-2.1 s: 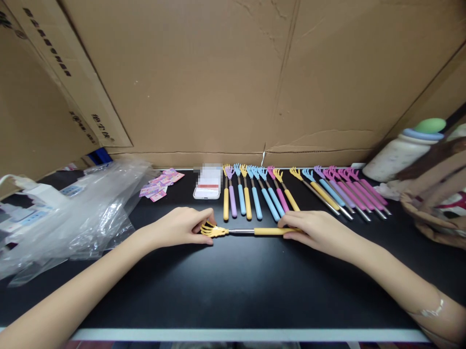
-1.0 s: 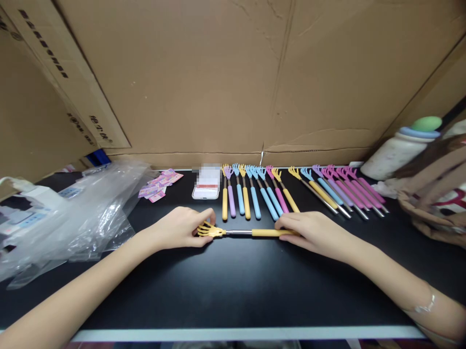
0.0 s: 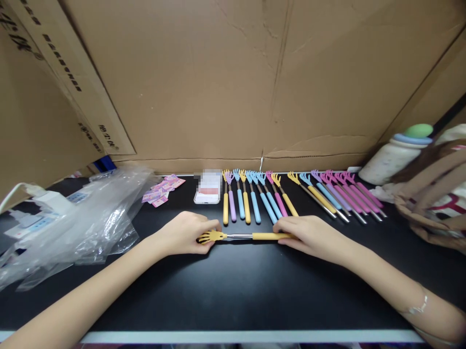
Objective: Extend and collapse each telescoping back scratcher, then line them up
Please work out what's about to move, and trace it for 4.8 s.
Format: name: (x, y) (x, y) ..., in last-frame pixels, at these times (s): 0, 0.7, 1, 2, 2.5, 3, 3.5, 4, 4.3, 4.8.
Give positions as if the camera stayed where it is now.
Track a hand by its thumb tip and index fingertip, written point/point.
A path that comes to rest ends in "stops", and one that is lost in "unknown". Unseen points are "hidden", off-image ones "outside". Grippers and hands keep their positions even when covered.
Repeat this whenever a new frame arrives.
left hand: (208, 239)/(216, 234) (219, 238)/(217, 236) (222, 237)/(219, 238) (221, 232)/(220, 230) (219, 229)/(219, 228) (215, 229)/(220, 229) stops
right hand: (281, 238)/(279, 237) (279, 241)/(270, 238) (264, 242)/(258, 239) (257, 238)/(251, 232) (265, 234)/(263, 229) (266, 244)/(265, 239) (265, 243)/(263, 239) stops

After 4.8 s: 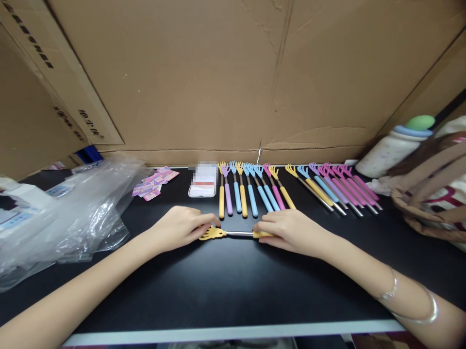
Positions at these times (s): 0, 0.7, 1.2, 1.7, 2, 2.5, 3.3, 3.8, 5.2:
yellow back scratcher with yellow grip: (250, 235) (250, 233) (249, 237) (255, 181) (255, 182) (255, 173) (259, 175) (261, 175) (249, 201)
left hand: (208, 224)/(215, 225) (223, 236)/(223, 232) (220, 236)/(213, 239) (161, 185)/(163, 183) (163, 185)/(165, 182) (134, 177)/(135, 178) (125, 178)/(128, 176) (100, 172)/(97, 162) (204, 205)/(201, 194)
right hand: (260, 238)/(258, 234) (255, 233)/(253, 233) (254, 238)/(256, 236) (322, 184)/(320, 181) (320, 186)/(318, 182) (351, 177)/(344, 172) (367, 184)/(364, 179) unknown

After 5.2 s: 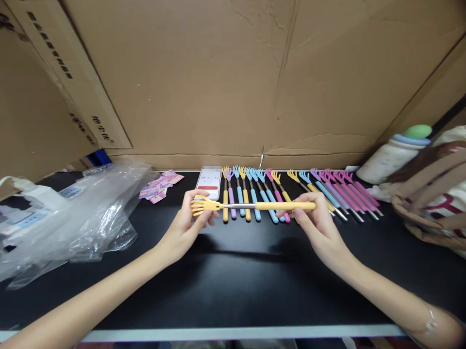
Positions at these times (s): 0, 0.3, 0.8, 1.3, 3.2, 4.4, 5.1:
yellow back scratcher with yellow grip: (253, 206) (255, 208) (250, 228) (257, 236) (267, 209) (246, 198) (248, 212)
left hand: (210, 209)/(207, 199) (213, 210)/(210, 201) (215, 221)/(212, 222) (222, 230)/(221, 237) (117, 197)/(119, 200) (163, 191)/(157, 188) (210, 208)/(206, 208)
right hand: (297, 208)/(298, 207) (295, 211)/(296, 211) (261, 232)/(264, 228) (258, 228)/(259, 235) unknown

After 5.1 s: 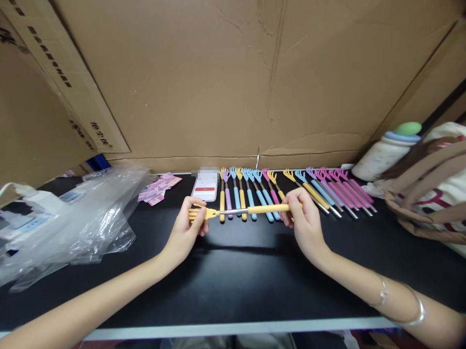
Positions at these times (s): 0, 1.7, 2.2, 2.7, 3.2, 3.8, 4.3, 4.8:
yellow back scratcher with yellow grip: (242, 210) (251, 199) (250, 196) (241, 194) (244, 189) (253, 205) (242, 218) (242, 214)
left hand: (205, 208)/(202, 208) (129, 199)/(127, 197) (118, 200)/(118, 202) (100, 188)/(107, 192) (130, 184)/(136, 186) (177, 203)/(177, 201) (202, 215)/(202, 214) (190, 209)/(190, 211)
right hand: (291, 195)/(289, 207) (366, 200)/(372, 200) (372, 197)/(376, 196) (362, 195)/(361, 191) (362, 177)/(365, 193) (320, 199)/(323, 201) (271, 217)/(267, 219) (286, 218)/(284, 221)

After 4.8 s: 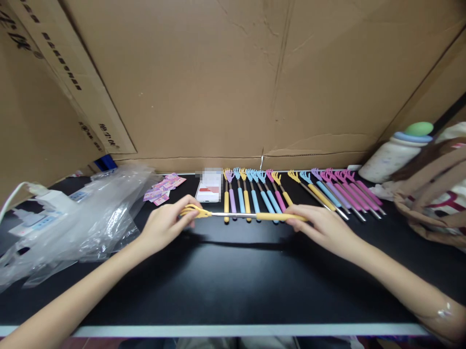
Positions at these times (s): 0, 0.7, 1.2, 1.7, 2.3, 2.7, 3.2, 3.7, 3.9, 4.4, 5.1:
yellow back scratcher with yellow grip: (246, 215) (249, 199) (249, 195) (248, 193) (250, 208) (248, 212) (246, 218) (253, 210) (252, 205) (251, 215) (306, 182)
left hand: (194, 210)/(194, 212) (141, 199)/(142, 203) (120, 195)/(119, 197) (116, 195)/(118, 195) (160, 208)/(159, 206) (186, 209)/(184, 210) (214, 208)/(211, 209) (219, 206)/(216, 208) (219, 201)/(217, 201) (213, 212)/(216, 208) (210, 219)/(212, 222)
right hand: (291, 220)/(289, 222) (361, 203)/(353, 202) (379, 197)/(378, 199) unknown

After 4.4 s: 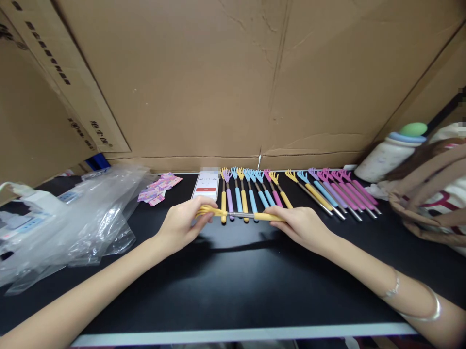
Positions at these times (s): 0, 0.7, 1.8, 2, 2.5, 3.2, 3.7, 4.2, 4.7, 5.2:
yellow back scratcher with yellow grip: (249, 215) (304, 182) (301, 192) (300, 200) stops
yellow back scratcher with bare metal shaft: (309, 192) (309, 192) (309, 192) (309, 192) (309, 192) (315, 185) (288, 191) (254, 238) (253, 238) (246, 239)
left hand: (210, 212)/(214, 209) (207, 220)/(209, 222) (210, 226)/(211, 230) (211, 226)/(212, 230) (211, 227)/(211, 230) (207, 227)/(207, 231) (210, 226)/(215, 229) (224, 244)/(229, 234) (219, 242)/(223, 237) (216, 242)/(220, 238)
right hand: (271, 220)/(266, 215) (321, 185)/(319, 178) (312, 198)/(311, 193) (307, 202)/(304, 197) (311, 196)/(310, 192) (316, 189)/(311, 186) (295, 198)/(295, 193) (274, 241)/(269, 239) (277, 239)/(271, 247) (326, 186)/(323, 185)

